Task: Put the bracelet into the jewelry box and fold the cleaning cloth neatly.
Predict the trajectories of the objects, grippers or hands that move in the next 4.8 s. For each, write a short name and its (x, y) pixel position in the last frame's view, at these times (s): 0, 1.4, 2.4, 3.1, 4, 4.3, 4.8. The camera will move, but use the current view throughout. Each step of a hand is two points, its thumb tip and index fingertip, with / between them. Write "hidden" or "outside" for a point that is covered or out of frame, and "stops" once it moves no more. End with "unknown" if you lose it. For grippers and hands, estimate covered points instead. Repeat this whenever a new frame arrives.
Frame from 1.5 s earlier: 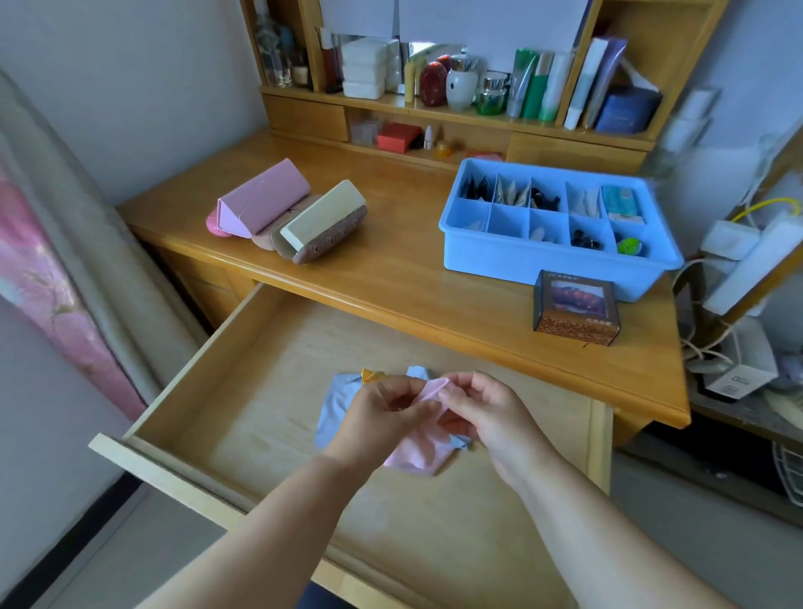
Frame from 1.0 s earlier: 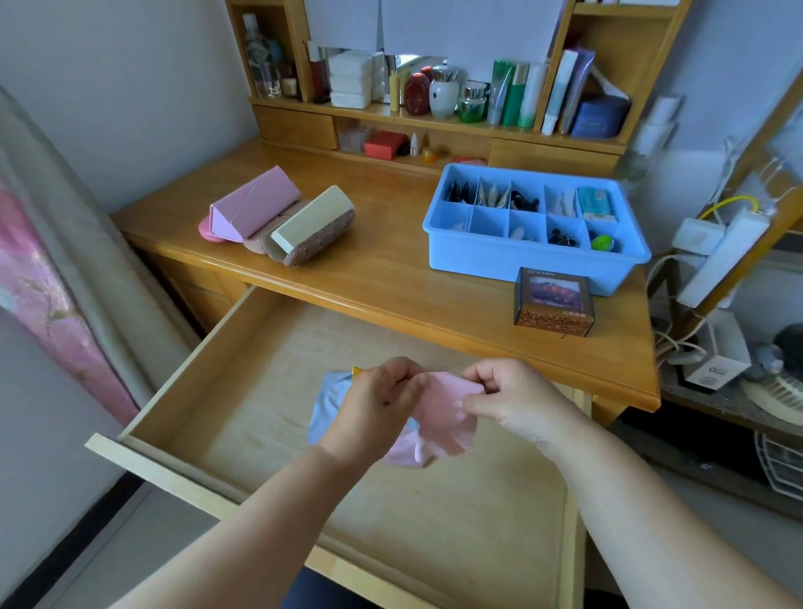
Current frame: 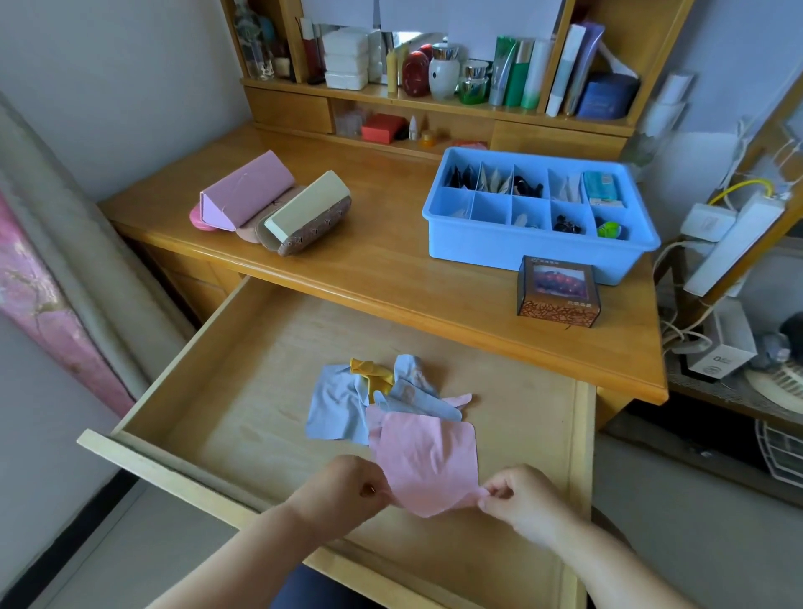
plain pink cleaning cloth: (427, 462) (425, 438) (428, 445) (443, 416) (428, 435) (437, 449) (428, 426)
left hand: (387, 495)/(392, 502) (385, 398)/(386, 405) (378, 449)/(390, 420) (444, 430)/(434, 374) (389, 417)/(413, 404) (426, 427)/(426, 398) (408, 440)/(413, 407)
right hand: (475, 503)/(478, 516) (462, 440)/(457, 431) (470, 458)/(461, 413) (463, 439)/(435, 387) (452, 418)/(438, 398) (436, 427)/(426, 438) (435, 434)/(432, 438)

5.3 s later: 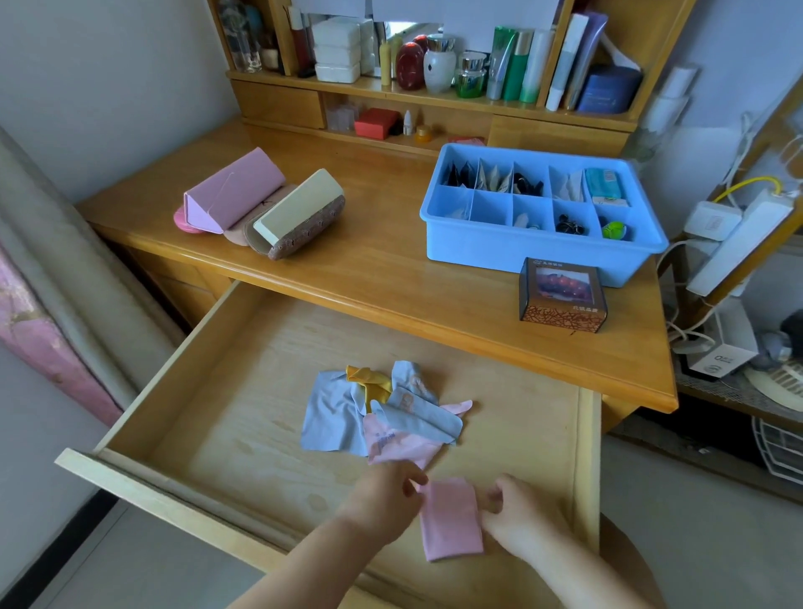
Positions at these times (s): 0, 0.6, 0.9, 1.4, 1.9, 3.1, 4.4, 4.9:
small gray-blue cleaning cloth: (419, 416) (432, 390) (435, 451) (478, 514) (476, 493) (431, 405) (432, 436) (434, 438)
left hand: (416, 490)/(428, 475) (414, 408)/(413, 414) (431, 414)/(429, 423) (408, 438)/(412, 442) (379, 414)/(393, 427) (379, 416)/(385, 416) (400, 426)/(398, 423) (437, 409)/(442, 411)
right hand: (475, 509)/(483, 505) (447, 436)/(443, 425) (440, 427)/(425, 423) (470, 437)/(458, 430) (471, 423)/(463, 423) (469, 411)/(468, 411) (470, 447)/(468, 449) (428, 420)/(433, 439)

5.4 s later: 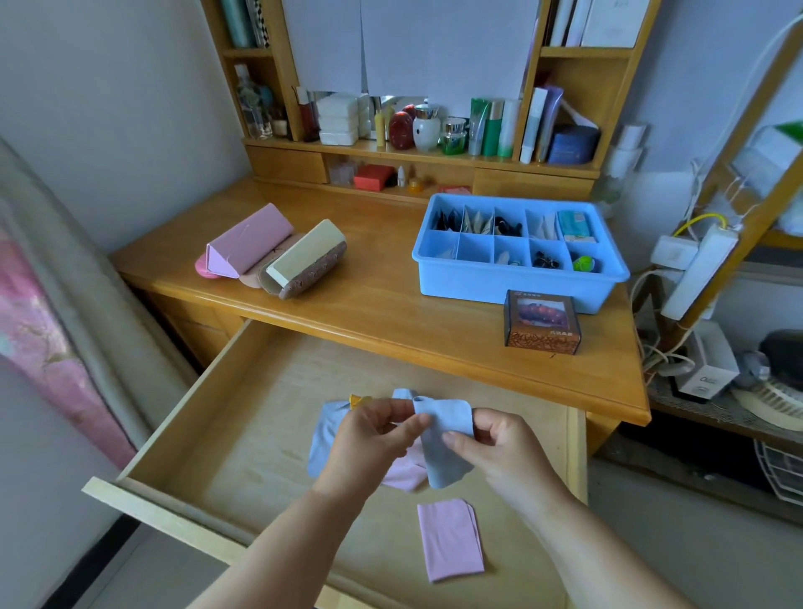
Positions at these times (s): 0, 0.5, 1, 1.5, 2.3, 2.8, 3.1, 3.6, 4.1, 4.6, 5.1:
small gray-blue cleaning cloth: (443, 439) (442, 437) (443, 435) (451, 467) (438, 459) (396, 520) (383, 521) stops
pale pink cloth with blue print: (406, 470) (406, 470) (406, 470) (406, 470) (406, 470) (406, 470) (403, 440) (414, 422) (425, 431) (430, 454) (458, 464)
left hand: (427, 417)/(425, 424) (424, 411)/(436, 423) (422, 399)/(429, 423) (434, 437)/(431, 449) (417, 453)/(423, 458) (375, 503)/(392, 505) (368, 460)/(373, 459) (413, 413)/(414, 420) (431, 459)/(405, 465) (439, 468)/(426, 429) (418, 468)/(395, 432)
right hand: (443, 436)/(435, 430) (455, 423)/(446, 427) (459, 408)/(454, 417) (447, 444)/(439, 450) (445, 456)/(463, 457) (451, 524)/(429, 524) (461, 524)/(435, 518) (454, 456)/(443, 460) (452, 427)/(441, 427) (434, 455)/(437, 433) (483, 417)/(473, 422)

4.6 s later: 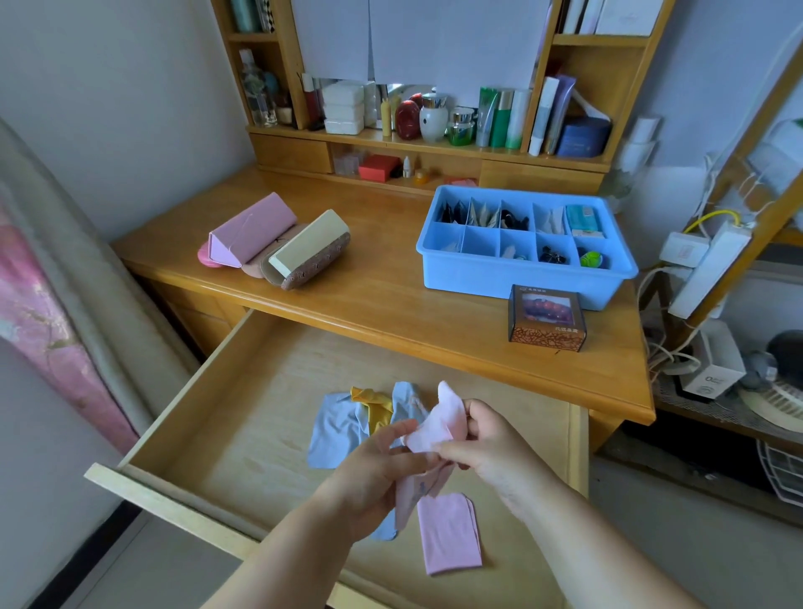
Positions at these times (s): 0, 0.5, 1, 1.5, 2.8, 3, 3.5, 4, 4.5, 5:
pale pink cloth with blue print: (430, 450) (458, 460) (445, 459) (450, 467) (433, 430) (430, 431) (436, 436) (431, 437) (443, 445) (448, 439)
left hand: (439, 463)/(427, 423) (418, 462)/(396, 425) (417, 430)/(434, 432) (420, 427)/(419, 441) (363, 403)/(383, 409) (365, 397)/(381, 410) (388, 413)/(395, 417) (381, 397)/(384, 409) (449, 432)/(442, 443) (454, 441)/(451, 441)
right hand: (434, 450)/(438, 428) (485, 412)/(474, 417) (480, 407)/(456, 414) (475, 446)/(466, 442) (504, 411)/(490, 423) (500, 409)/(484, 430) (477, 426)/(483, 417) (479, 418)/(467, 428) (454, 423)/(422, 429) (460, 417)/(427, 446)

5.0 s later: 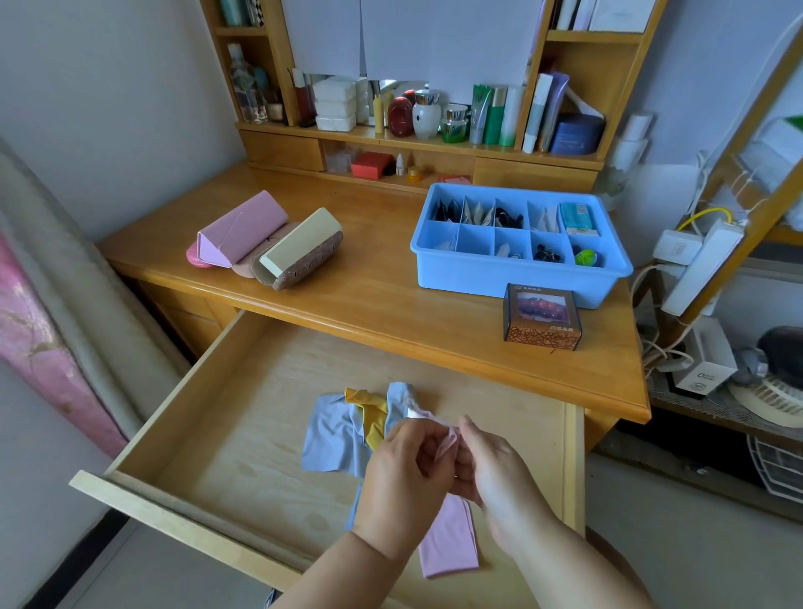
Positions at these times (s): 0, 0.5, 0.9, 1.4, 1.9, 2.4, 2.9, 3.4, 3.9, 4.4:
pale pink cloth with blue print: (444, 442) (448, 460) (445, 461) (450, 473) (448, 533) stops
light blue cloth with orange print: (399, 401) (399, 401) (399, 401) (399, 401) (399, 401) (399, 401) (396, 378) (408, 427) (448, 437) (436, 373)
left hand: (450, 443)/(447, 443) (438, 449)/(431, 439) (424, 442)/(411, 422) (422, 486)/(427, 482) (421, 550)/(440, 553) (388, 470)/(400, 469) (406, 418)/(413, 399) (418, 448)/(415, 395) (415, 460)/(414, 462) (406, 441)/(412, 441)
right hand: (456, 418)/(422, 448) (456, 438)/(445, 454) (461, 430)/(447, 441) (475, 476)/(463, 475) (464, 548)/(457, 530) (453, 517)/(430, 507) (455, 465)/(446, 462) (437, 426)/(438, 426) (465, 430)/(464, 436) (471, 450)/(463, 440)

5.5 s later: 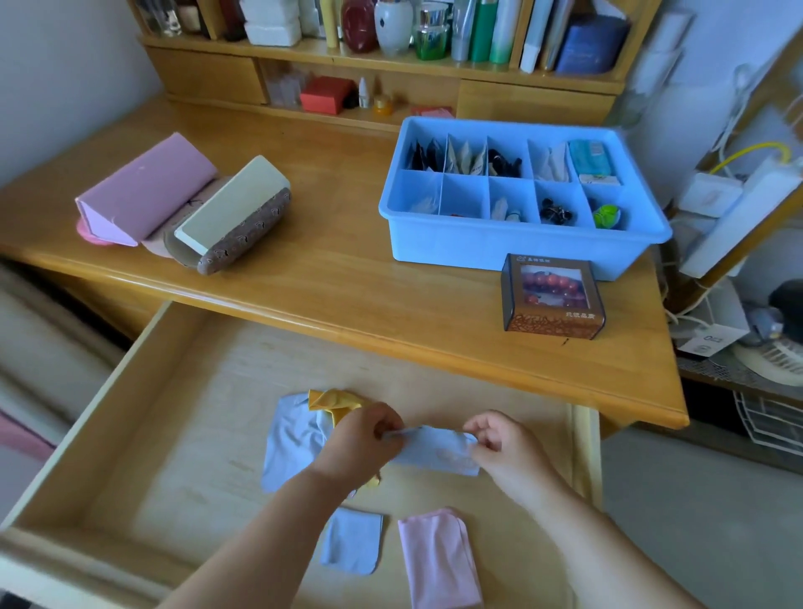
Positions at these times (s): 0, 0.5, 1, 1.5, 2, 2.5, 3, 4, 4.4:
light blue cloth with orange print: (434, 450) (420, 478) (432, 511) (443, 497) (433, 480) (430, 487) (432, 481) (414, 503) (430, 514)
left hand: (396, 437)/(401, 433) (418, 452)/(414, 461) (436, 453)/(410, 475) (428, 463)/(448, 466) (405, 440)/(395, 493) (409, 450)/(408, 484) (408, 465)/(413, 472) (403, 447)/(404, 485) (415, 468)/(421, 504)
right hand: (473, 451)/(464, 438) (463, 511)/(444, 464) (428, 481)/(439, 499) (459, 447)/(427, 456) (452, 447)/(413, 448) (441, 456)/(419, 464) (446, 459)/(425, 466) (435, 498)/(470, 525) (437, 459)/(441, 468)

